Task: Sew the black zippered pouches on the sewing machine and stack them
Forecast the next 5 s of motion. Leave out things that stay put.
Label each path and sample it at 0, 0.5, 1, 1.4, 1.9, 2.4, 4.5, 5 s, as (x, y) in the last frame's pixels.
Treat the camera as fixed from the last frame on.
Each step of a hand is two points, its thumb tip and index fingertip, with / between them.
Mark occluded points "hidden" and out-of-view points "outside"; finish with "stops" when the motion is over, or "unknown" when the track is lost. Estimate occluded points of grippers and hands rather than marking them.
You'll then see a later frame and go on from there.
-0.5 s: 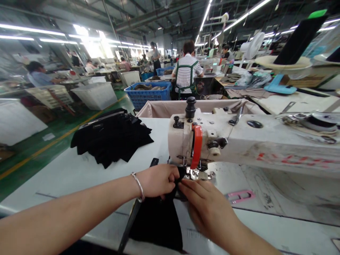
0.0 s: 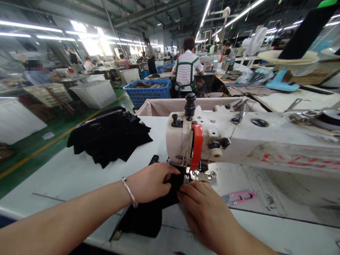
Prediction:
black zippered pouch: (150, 202) (158, 201) (162, 195) (160, 187) (161, 190) (162, 196) (166, 176) (166, 158)
left hand: (169, 185)/(181, 179) (173, 191)/(186, 180) (178, 194)/(183, 180) (152, 187)/(149, 184) (144, 219)/(144, 205) (134, 224)/(136, 231) (177, 214)/(182, 214) (181, 185)/(184, 185)
right hand: (189, 210)/(176, 199) (191, 212)/(178, 201) (195, 208)/(179, 196) (193, 201)/(176, 186) (188, 189)/(179, 187) (186, 204)/(184, 206) (191, 218)/(182, 214) (192, 198)/(182, 186)

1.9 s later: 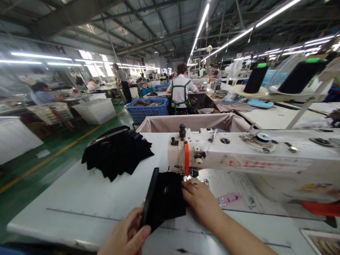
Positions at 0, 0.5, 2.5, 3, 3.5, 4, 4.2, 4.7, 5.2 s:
black zippered pouch: (164, 198) (165, 203) (167, 185) (167, 170) (167, 161) (163, 166) (162, 204) (157, 200) (158, 199)
left hand: (151, 222)/(149, 213) (142, 227)/(143, 237) (178, 217)/(182, 217) (181, 193)/(183, 193) (178, 177)/(181, 182) (179, 185)/(182, 186) (183, 199)/(185, 194) (181, 227)/(185, 208) (180, 228)/(186, 213)
right hand: (186, 197)/(179, 195) (185, 209)/(184, 212) (190, 220)/(182, 218) (190, 203)/(181, 194) (188, 200)/(180, 193) (189, 199)/(180, 193) (197, 201)/(182, 194) (198, 198)/(188, 201) (190, 208)/(182, 203)

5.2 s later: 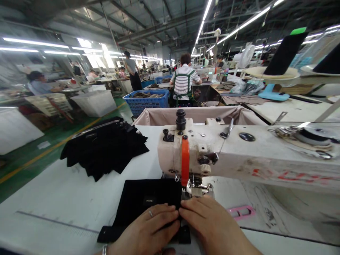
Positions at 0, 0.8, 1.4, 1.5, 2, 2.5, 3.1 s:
black zippered pouch: (148, 207) (153, 176) (154, 176) (152, 175) (153, 170) stops
left hand: (174, 248)/(182, 227) (179, 209)/(183, 196) (177, 205)/(179, 203) (178, 204)/(180, 204) (180, 189)/(179, 194) (179, 187)/(178, 191) (177, 184)/(179, 187)
right hand: (188, 220)/(177, 214) (195, 208)/(182, 192) (188, 206)/(181, 203) (187, 207)/(180, 204) (191, 195)/(185, 196) (192, 192)/(185, 191) (190, 190)/(184, 188)

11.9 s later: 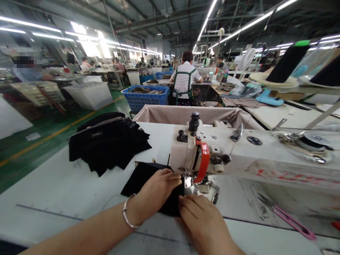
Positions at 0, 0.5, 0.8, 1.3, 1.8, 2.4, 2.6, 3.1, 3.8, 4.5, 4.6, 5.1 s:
black zippered pouch: (152, 186) (151, 188) (151, 187) (152, 185) (152, 185) (156, 174) (156, 174) (155, 174) (156, 173) (158, 165) (158, 163) (157, 159)
left hand: (183, 191)/(185, 182) (184, 198)/(187, 188) (179, 187)/(185, 188) (172, 213)/(183, 201) (179, 209)/(187, 200) (179, 195)/(187, 190) (179, 199)/(184, 197) (180, 198)/(184, 198) (182, 198)/(183, 199) (182, 189)/(184, 191) (181, 184)/(183, 188) (181, 176)/(182, 180)
right hand: (181, 211)/(175, 208) (184, 214)/(175, 211) (181, 214)/(174, 210) (205, 194)/(202, 192) (187, 226)/(181, 224) (187, 213)/(178, 205) (191, 214)/(181, 206) (194, 213)/(184, 207) (195, 212)/(185, 208) (193, 207)/(184, 191) (193, 204)/(185, 188) (191, 202)/(184, 187)

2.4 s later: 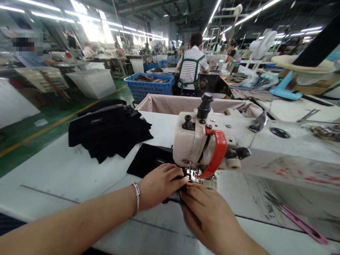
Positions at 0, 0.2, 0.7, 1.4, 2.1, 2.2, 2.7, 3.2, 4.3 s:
black zippered pouch: (157, 164) (157, 164) (155, 165) (157, 164) (159, 156) (159, 153) (158, 149) (166, 219) (161, 208)
left hand: (180, 187)/(188, 182) (180, 191)/(185, 190) (181, 190)/(185, 190) (183, 190)/(184, 191) (183, 181)/(185, 183) (183, 176)/(184, 180) (183, 167)/(183, 172) (180, 190)/(186, 185) (132, 206)/(137, 186)
right hand: (188, 205)/(179, 197) (192, 206)/(182, 199) (195, 206)/(185, 200) (196, 205)/(186, 200) (194, 199)/(185, 183) (194, 197)/(186, 180) (192, 195)/(186, 179) (195, 197)/(183, 186) (174, 230)/(181, 225)

